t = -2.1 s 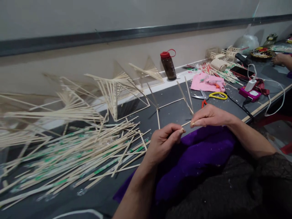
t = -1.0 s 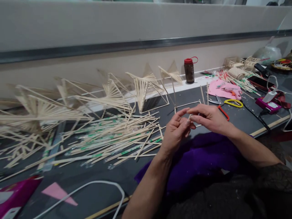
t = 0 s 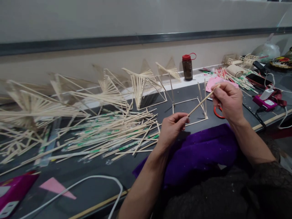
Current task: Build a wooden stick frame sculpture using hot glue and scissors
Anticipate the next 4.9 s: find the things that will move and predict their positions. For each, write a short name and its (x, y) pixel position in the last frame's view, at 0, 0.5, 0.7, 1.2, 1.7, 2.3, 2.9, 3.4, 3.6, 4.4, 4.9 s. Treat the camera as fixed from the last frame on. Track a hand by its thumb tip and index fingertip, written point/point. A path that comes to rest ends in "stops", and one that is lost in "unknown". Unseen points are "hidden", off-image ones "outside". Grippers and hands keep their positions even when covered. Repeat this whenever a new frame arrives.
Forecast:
wooden stick: (203, 100) (202, 99) (202, 99) (199, 97) (261, 83) (187, 117) (190, 121) (189, 119) (189, 119) (158, 109) (160, 111)
pink hot glue gun: (230, 85) (230, 85) (230, 85) (230, 85) (230, 85) (230, 85) (230, 85) (231, 83) (241, 79) (223, 110) (204, 120)
left hand: (190, 118)/(189, 118) (182, 112)/(185, 116) (184, 113)/(187, 116) (183, 116)/(182, 117) (186, 118)/(187, 116) (193, 123)/(195, 125) (196, 126)/(197, 126) (194, 125)/(196, 126) (195, 126)/(196, 126) (171, 110)/(173, 109) (177, 113)/(177, 113)
right hand: (212, 88)/(210, 92) (207, 91)/(207, 93) (208, 92)/(208, 94) (193, 101)/(195, 102) (246, 86)/(242, 90) (231, 89)/(229, 90) (236, 92)/(235, 92) (232, 92)/(235, 90) (237, 85)/(238, 86) (230, 122)/(227, 116) (216, 127)/(214, 131)

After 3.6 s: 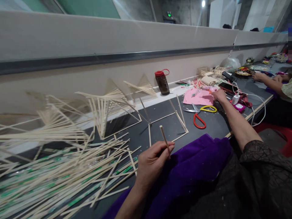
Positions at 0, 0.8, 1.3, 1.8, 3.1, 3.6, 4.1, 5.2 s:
wooden stick: (166, 141) (123, 139) (127, 141) (129, 141) (132, 140) stops
pink hot glue gun: (212, 90) (164, 151) (165, 151) (166, 150) (168, 151) stops
left hand: (172, 147)/(175, 146) (139, 137)/(145, 134) (148, 139)/(150, 137) (152, 139)/(155, 139) stops
right hand: (212, 95)/(213, 95) (206, 135)/(203, 130) (195, 143)/(195, 146) (195, 144)/(195, 145) (196, 145)/(200, 148) (196, 145)/(201, 149) (196, 145)/(199, 147) (196, 145)/(199, 148)

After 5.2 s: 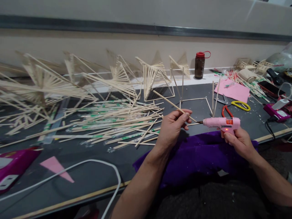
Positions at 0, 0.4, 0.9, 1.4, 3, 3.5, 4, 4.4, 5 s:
wooden stick: (175, 106) (175, 106) (177, 107) (178, 108) (180, 109) (172, 105) (172, 104) (170, 104) (181, 103)
pink hot glue gun: (223, 124) (223, 124) (225, 125) (227, 125) hidden (252, 84) (247, 92) (240, 92) (240, 92)
left hand: (192, 113)/(192, 114) (192, 113)/(192, 114) (192, 114)/(193, 115) (191, 115)/(193, 116) (189, 113)/(192, 113) (191, 111)/(189, 112) (189, 112)/(189, 111) (185, 111)/(187, 109) (184, 119)/(185, 120)

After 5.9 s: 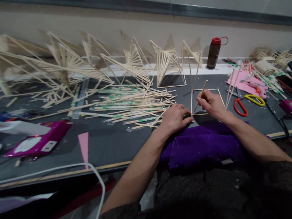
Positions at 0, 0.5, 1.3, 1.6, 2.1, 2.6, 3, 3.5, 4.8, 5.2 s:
wooden stick: (200, 97) (203, 97) (199, 98) (199, 99) (201, 96) (201, 97) (199, 102) (197, 98) (193, 97) (194, 97)
left hand: (193, 118)/(190, 116) (185, 110)/(185, 110) (190, 115)/(190, 116) (187, 107)/(189, 107) (199, 106)/(200, 105) (195, 113)/(195, 111) (190, 116)/(191, 111) (186, 117)/(187, 114) (189, 114)/(188, 116) (189, 114)/(189, 117)
right hand: (197, 99)/(199, 101) (199, 98)/(201, 100) (195, 101)/(198, 102) (195, 102)/(197, 103) (196, 103)/(199, 104) (195, 104)/(198, 106) (196, 104)/(197, 105) (194, 104)/(195, 106) (191, 107)/(192, 110) (191, 107)/(193, 111)

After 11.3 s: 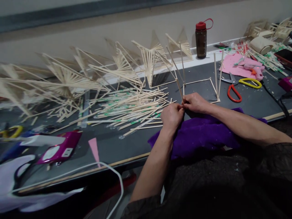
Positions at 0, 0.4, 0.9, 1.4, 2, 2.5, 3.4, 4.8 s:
wooden stick: (172, 101) (172, 101) (172, 101) (172, 101) (172, 101) (172, 101) (172, 101) (165, 85)
left hand: (182, 108)/(182, 109) (182, 108)/(182, 110) (167, 105)/(169, 104) (190, 143)/(194, 142) (189, 141)/(191, 137) (200, 135)/(197, 131) (172, 111)/(168, 117) (167, 91)/(169, 93)
right hand: (184, 105)/(183, 107) (184, 105)/(183, 107) (191, 99)/(190, 100) (187, 128)/(188, 129) (184, 128)/(187, 127) (186, 122)/(189, 122) (183, 132)/(184, 128) (184, 131)/(184, 128)

